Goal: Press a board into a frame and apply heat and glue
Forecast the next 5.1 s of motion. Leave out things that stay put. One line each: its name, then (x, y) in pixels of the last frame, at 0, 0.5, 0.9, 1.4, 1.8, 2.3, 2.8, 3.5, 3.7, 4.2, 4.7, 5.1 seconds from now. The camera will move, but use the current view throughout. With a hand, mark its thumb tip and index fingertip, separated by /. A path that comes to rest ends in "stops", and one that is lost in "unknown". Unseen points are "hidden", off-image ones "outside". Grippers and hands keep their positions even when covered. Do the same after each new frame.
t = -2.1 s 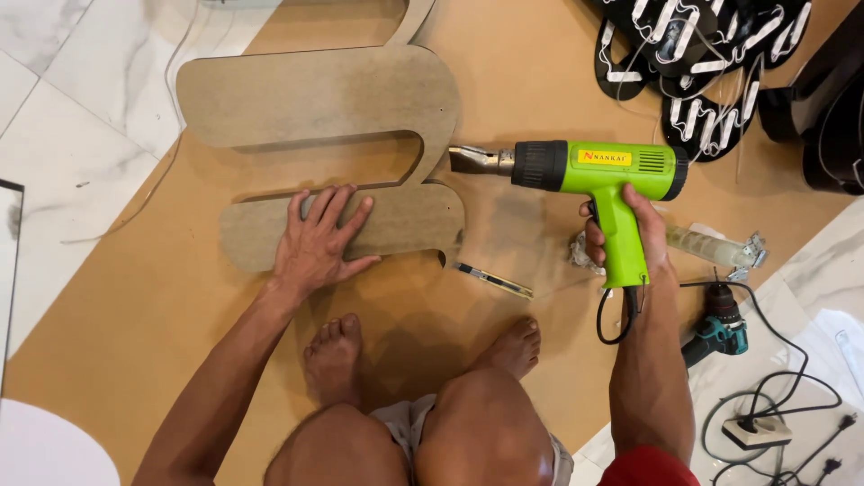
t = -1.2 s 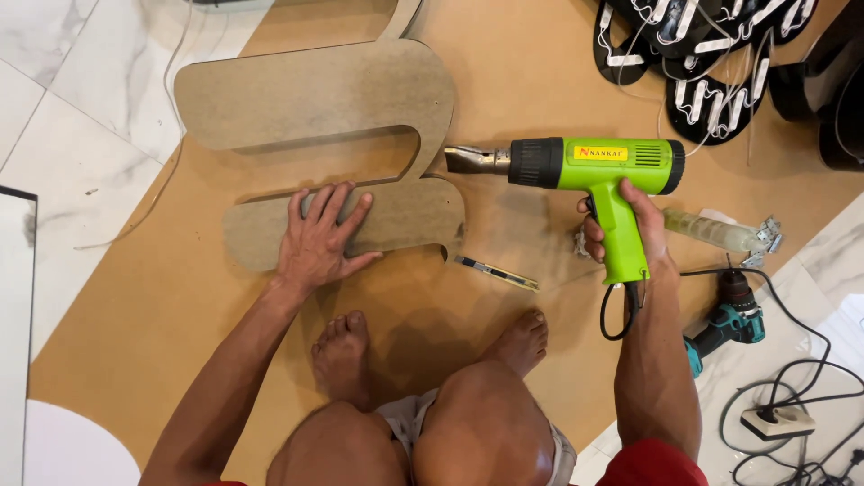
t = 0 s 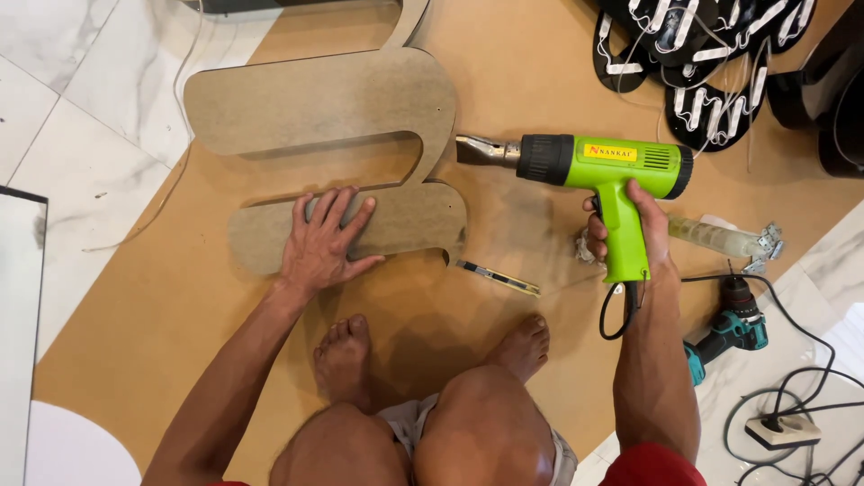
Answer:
green heat gun: (605, 167) (600, 175) (598, 174) (594, 172) (595, 171) (598, 169) (587, 185) (592, 178) stops

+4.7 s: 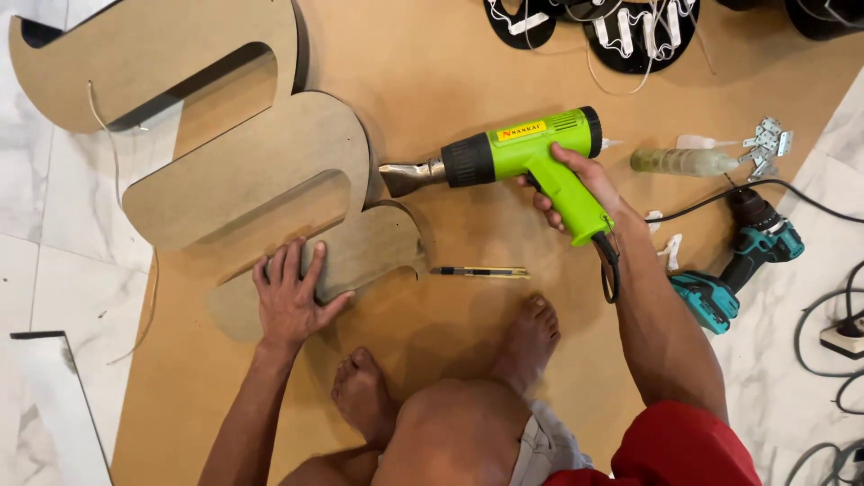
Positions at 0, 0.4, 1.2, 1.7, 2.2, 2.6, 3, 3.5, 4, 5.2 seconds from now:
green heat gun: (527, 151) (525, 148) (520, 147) (521, 145) (519, 142) (521, 142) (525, 137) (526, 129) (516, 138) (515, 142)
right hand: (552, 141)/(524, 179) (547, 140)/(524, 177) (543, 134)/(514, 172) (541, 131)/(518, 166) (538, 126)/(522, 163) (537, 130)/(524, 163) (541, 137)/(521, 166) (543, 129)/(520, 162) (530, 134)/(523, 161) (532, 146)/(521, 167)

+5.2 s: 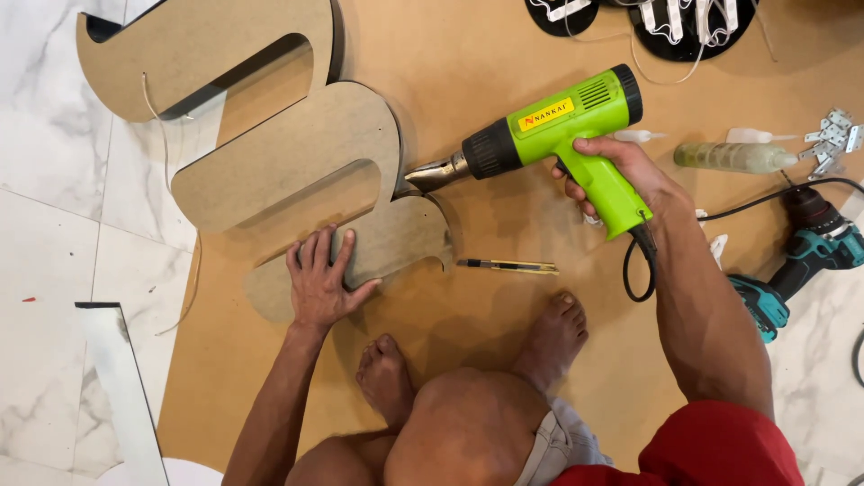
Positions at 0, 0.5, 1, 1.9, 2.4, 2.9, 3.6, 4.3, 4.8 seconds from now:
green heat gun: (552, 134) (562, 146) (582, 158) (611, 165) stops
yellow utility knife: (509, 266) (509, 266) (509, 266) (509, 266) (494, 249) (474, 181) (449, 169) (441, 140) (445, 173)
left hand: (377, 278)/(353, 234) (376, 279)/(351, 234) (376, 281)/(352, 238) (377, 278)/(354, 235) (371, 277)/(358, 230) (361, 290)/(352, 241) (388, 206)/(377, 162) (376, 202)/(377, 161) unknown
right hand: (570, 138)/(557, 160) (578, 168)/(561, 186) (573, 191)/(554, 193) (605, 193)/(582, 196) (509, 258)/(512, 234) (456, 185)/(440, 177) (424, 176)/(413, 176) (409, 169)/(399, 168) (425, 181)/(415, 179)

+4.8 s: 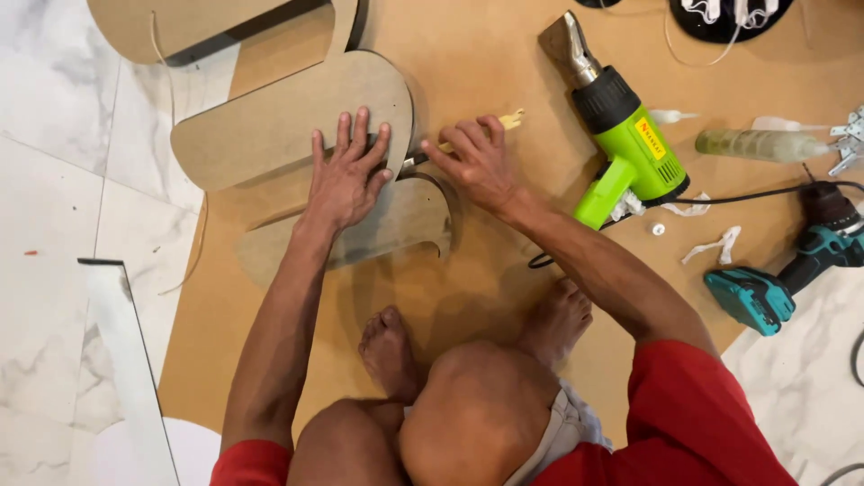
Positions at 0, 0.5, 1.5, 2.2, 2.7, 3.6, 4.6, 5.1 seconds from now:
yellow utility knife: (462, 140) (457, 131) (501, 155) (498, 156) (498, 156) hidden hidden (517, 214)
m-shaped letter frame with board: (294, 117) (294, 117) (294, 117) (303, 116) (273, 116) (250, 213) (244, 220) (240, 211)
right hand: (439, 149)/(429, 147) (418, 150)/(417, 151) (476, 152)/(477, 158) (425, 226)/(443, 185) (451, 209)/(448, 179) (411, 285)/(388, 283) (560, 98)/(557, 80) (530, 222)/(530, 206)

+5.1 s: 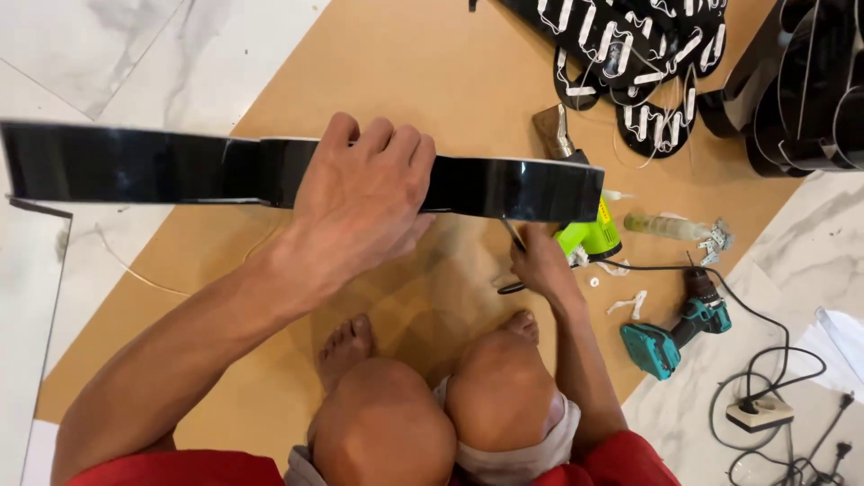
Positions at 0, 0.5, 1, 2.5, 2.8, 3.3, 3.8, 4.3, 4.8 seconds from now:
yellow utility knife: (517, 238) (491, 233) (480, 219) (470, 213) (466, 210) (471, 212) (469, 216) (499, 226) (458, 222)
m-shaped letter frame with board: (308, 173) (307, 178) (307, 175) (306, 157) (307, 152) (306, 156) (308, 165) (313, 176) (309, 177)
left hand: (427, 216)/(412, 159) (431, 199)/(407, 154) (424, 197)/(407, 158) (433, 194)/(405, 146) (437, 188)/(408, 138) (436, 186)/(415, 142) (435, 196)/(413, 153) (438, 203)/(417, 158) (436, 193)/(412, 158)
right hand: (519, 250)/(518, 238) (515, 255)/(502, 225) (508, 241)/(491, 208) (486, 246)/(474, 208) (472, 238)/(469, 210) (481, 235)/(479, 207) (476, 239)/(477, 211) (515, 258)/(493, 220) (463, 237)/(457, 213)

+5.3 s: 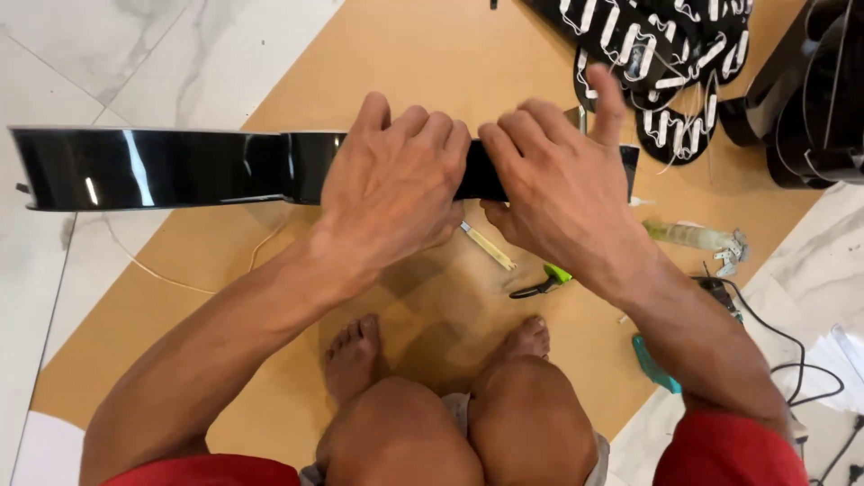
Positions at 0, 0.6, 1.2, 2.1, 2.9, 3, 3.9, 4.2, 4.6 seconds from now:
m-shaped letter frame with board: (321, 167) (316, 163) (324, 158) (350, 160) (361, 167) (356, 165) (338, 153) (339, 149) (332, 151)
left hand: (450, 185)/(438, 153) (448, 180)/(437, 159) (455, 160)/(454, 160) (456, 163)/(448, 161) (467, 199)/(454, 149) (463, 197)/(454, 150) (461, 154)/(466, 148) (459, 156)/(464, 137) (457, 175)/(457, 146)
right hand: (488, 197)/(495, 119) (478, 188)/(496, 150) (500, 179)/(504, 165) (588, 227)/(663, 135) (473, 214)/(475, 210) (469, 212)/(475, 207) (477, 206)/(489, 223) (472, 205)/(488, 219) (471, 207)/(482, 222)

